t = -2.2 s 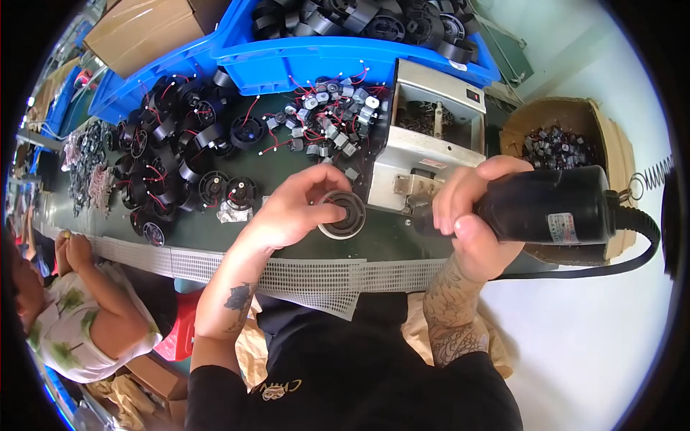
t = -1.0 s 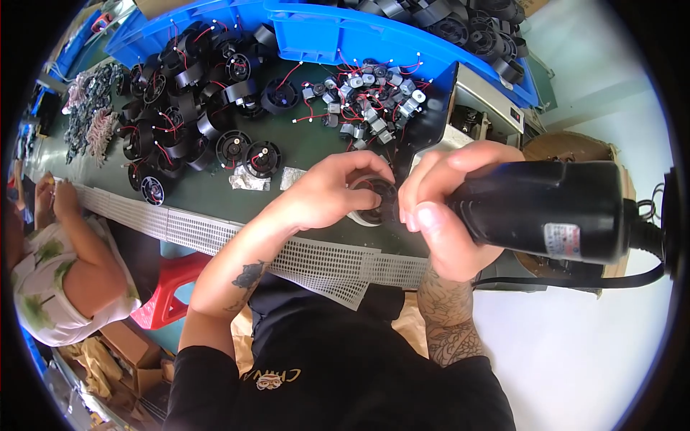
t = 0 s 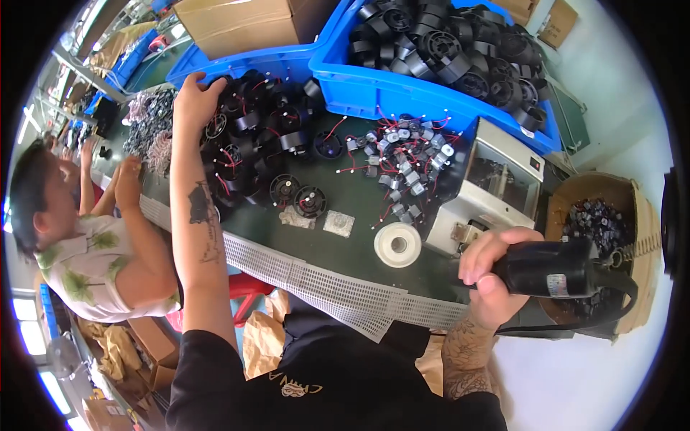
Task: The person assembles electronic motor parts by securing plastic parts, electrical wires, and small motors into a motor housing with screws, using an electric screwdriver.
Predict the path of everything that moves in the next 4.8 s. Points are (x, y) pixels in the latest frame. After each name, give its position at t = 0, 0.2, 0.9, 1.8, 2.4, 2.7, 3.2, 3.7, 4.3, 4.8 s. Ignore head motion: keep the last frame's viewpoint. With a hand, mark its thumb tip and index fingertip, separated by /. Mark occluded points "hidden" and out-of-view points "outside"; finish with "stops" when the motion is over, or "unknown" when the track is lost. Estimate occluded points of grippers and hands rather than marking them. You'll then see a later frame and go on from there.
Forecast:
black electric screwdriver: (536, 269) (529, 264) (529, 263) (523, 241) (532, 242) (535, 249) (575, 285) (559, 277) (521, 260) (509, 257)
round black motor housing: hidden hidden (401, 224) (408, 246) (408, 246) (408, 246) (408, 246) (402, 242) stops
small motor with red wires: hidden hidden hidden (373, 168) (404, 243) (404, 244) (404, 246) (400, 242) (405, 244) (406, 243)
left hand: (228, 78)/(204, 71) (330, 53)/(319, 32) (398, 245)/(415, 197) (379, 168)/(376, 159) (389, 246)/(411, 239) (392, 250)/(418, 243) (378, 256)/(400, 219) (395, 239)/(407, 224) (407, 246)/(419, 231) (410, 246)/(421, 229)
right hand: (480, 279)/(512, 224) (468, 272)/(498, 225) (461, 270)/(496, 227) (468, 245)/(492, 205) (472, 243)/(500, 211) (471, 250)/(502, 214) (535, 269)/(568, 223) (516, 261)/(549, 221) (457, 271)/(497, 191) (436, 249)/(467, 198)

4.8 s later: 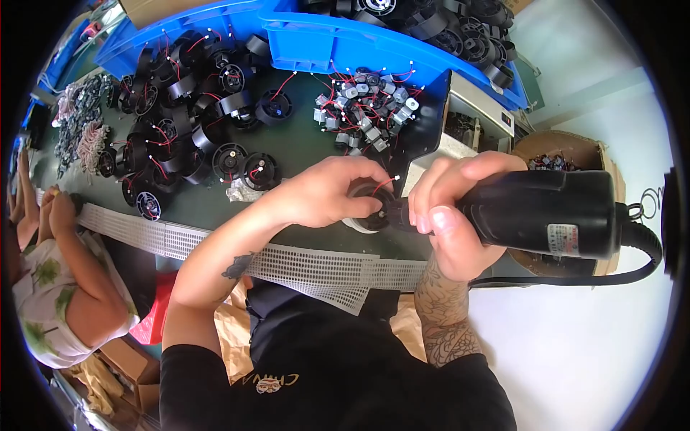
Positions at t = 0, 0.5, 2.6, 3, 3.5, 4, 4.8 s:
black electric screwdriver: (523, 213) (548, 222) (527, 240) (523, 362) (524, 373) (525, 377) (564, 234)
small motor with red wires: hidden hidden hidden hidden (324, 116) (336, 109) (377, 205)
left hand: (377, 209)/(386, 189) (379, 205)/(386, 197) (357, 202)/(338, 215) (372, 230)/(380, 175) (339, 120)/(316, 126) (351, 88)/(350, 89) (381, 203)/(394, 185)
right hand: (435, 211)/(471, 150) (527, 241)/(539, 165) (470, 274)/(496, 215) (591, 382)/(607, 374) (584, 402)/(602, 393) (587, 398)/(601, 391) (508, 226)/(566, 185)

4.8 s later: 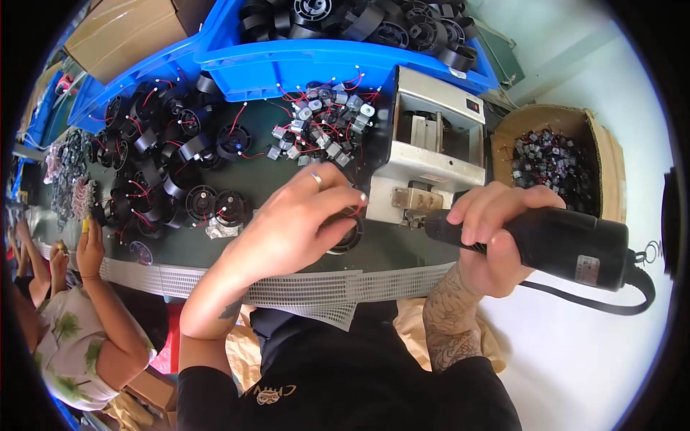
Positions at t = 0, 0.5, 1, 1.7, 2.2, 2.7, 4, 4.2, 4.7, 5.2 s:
black electric screwdriver: (544, 241) (531, 240) (495, 260) (442, 277) (517, 234) (505, 238) (500, 232) (498, 229) (498, 225) (500, 223)
round black motor housing: (343, 230) (339, 228) (341, 227) (344, 229) (336, 229) (128, 114) hidden hidden hidden hidden
small motor with red wires: (343, 226) (339, 228) (341, 227) (344, 229) (336, 230) (130, 115) hidden hidden hidden hidden
small motor with red wires: hidden hidden hidden hidden hidden hidden hidden hidden (286, 163) (330, 217)
left hand: (347, 223)/(358, 203) (344, 231)/(349, 210) (347, 231)/(357, 209) (352, 232)/(360, 212) (351, 226)/(358, 206) (118, 105)/(118, 107) (344, 215)/(340, 194) (273, 162)/(276, 145) (287, 177)/(277, 159) (312, 227)/(339, 200)
right hand: (479, 237)/(543, 182) (465, 242)/(519, 185) (401, 302)/(467, 193) (367, 292)/(389, 214) (495, 272)/(518, 169) (435, 267)/(467, 195) (418, 253)/(458, 193) (422, 244)/(453, 185) (421, 241)/(450, 184) (419, 239)/(452, 182)

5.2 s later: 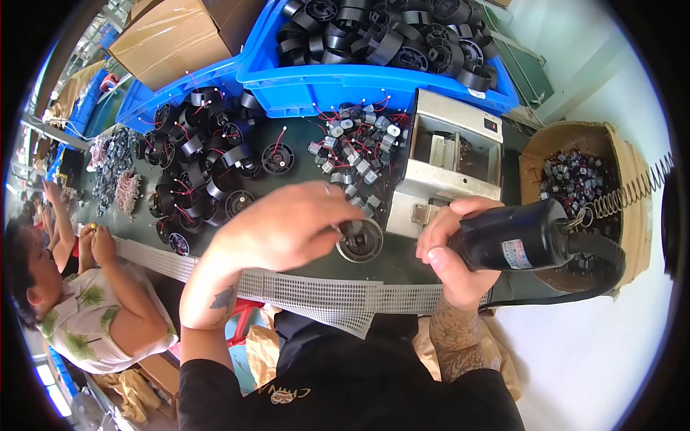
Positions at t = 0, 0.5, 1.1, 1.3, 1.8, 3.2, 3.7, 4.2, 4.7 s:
black electric screwdriver: (505, 238) (522, 243) (542, 249) (536, 248) (501, 261) (510, 240) (503, 236) (496, 230) (511, 243)
round black motor housing: (360, 238) (360, 238) (360, 238) (360, 238) (361, 238) (297, 200) hidden hidden hidden
round black motor housing: hidden hidden hidden hidden hidden hidden hidden (319, 41) (355, 236)
small motor with red wires: (350, 226) (359, 237) (359, 238) (358, 240) (361, 239) (299, 201) hidden hidden hidden
left hand: (334, 234)/(360, 212) (351, 232)/(370, 218) (345, 231)/(365, 212) (342, 233)/(365, 213) (364, 239)/(373, 211) (289, 174)/(288, 167) (235, 94)/(231, 79) (351, 59)/(326, 44) (358, 263)/(364, 211)
right hand: (426, 250)/(459, 197) (450, 248)/(491, 197) (484, 237)/(527, 196) (482, 238)/(519, 191) (433, 292)/(475, 181) (461, 256)/(488, 189) (424, 253)/(461, 198) (421, 244)/(451, 195) (433, 256)/(464, 197)

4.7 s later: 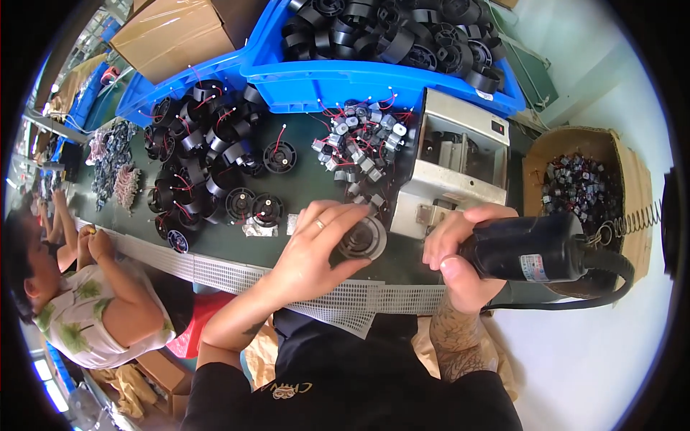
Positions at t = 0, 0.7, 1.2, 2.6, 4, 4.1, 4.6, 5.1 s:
black electric screwdriver: (517, 249) (510, 245) (511, 240) (542, 255) (494, 260) (518, 257) (513, 248) (507, 249)
round black motor housing: (361, 237) (363, 240) (363, 240) (363, 238) (356, 238) (354, 239) (190, 104) hidden
small motor with red wires: hidden (317, 146) (323, 155) (364, 238) (364, 238) (361, 238) (193, 102) hidden
left hand: (361, 263)/(370, 211) (308, 151)/(318, 131) (329, 147)/(323, 141) (367, 238)/(365, 216) (369, 243)/(375, 200) (363, 255)/(385, 194) (199, 113)/(181, 94) (262, 78)/(250, 52)
right hand: (440, 259)/(473, 202) (433, 254)/(465, 201) (433, 248)/(468, 198) (485, 246)/(528, 198) (433, 282)/(481, 184) (489, 286)/(518, 177) (443, 262)/(478, 203) (427, 262)/(466, 211)

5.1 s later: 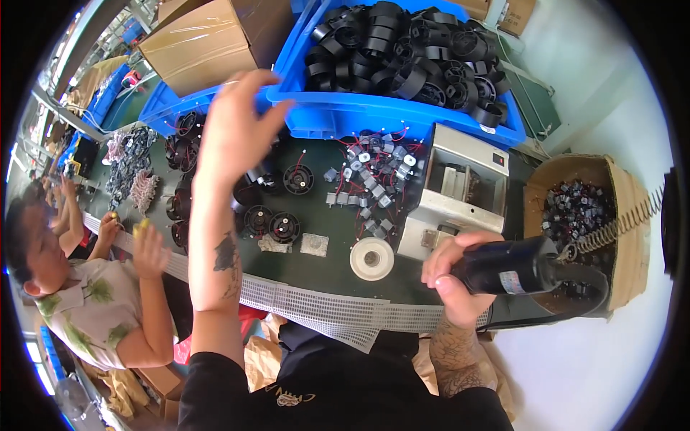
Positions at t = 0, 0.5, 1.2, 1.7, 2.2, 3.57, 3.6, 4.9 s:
black electric screwdriver: (501, 267) (501, 255) (503, 268) (503, 269) (500, 266) (504, 261) (504, 261) (533, 278)
round black motor housing: hidden (399, 75) (371, 258) stops
small motor with red wires: hidden hidden hidden hidden (349, 193) (360, 224) (360, 229) (371, 257)
left hand: (284, 105)/(273, 79) (412, 97)/(408, 52) (366, 282)/(385, 234) (338, 211)/(341, 183) (347, 185)/(342, 178) (365, 207)/(364, 199) (368, 211)/(365, 202) (371, 240)/(363, 230)
right hand: (428, 279)/(464, 234) (431, 264)/(462, 224) (435, 276)/(466, 226) (437, 277)/(466, 228) (434, 274)/(464, 227) (439, 269)/(467, 223) (439, 268)/(468, 223) (487, 264)/(525, 227)

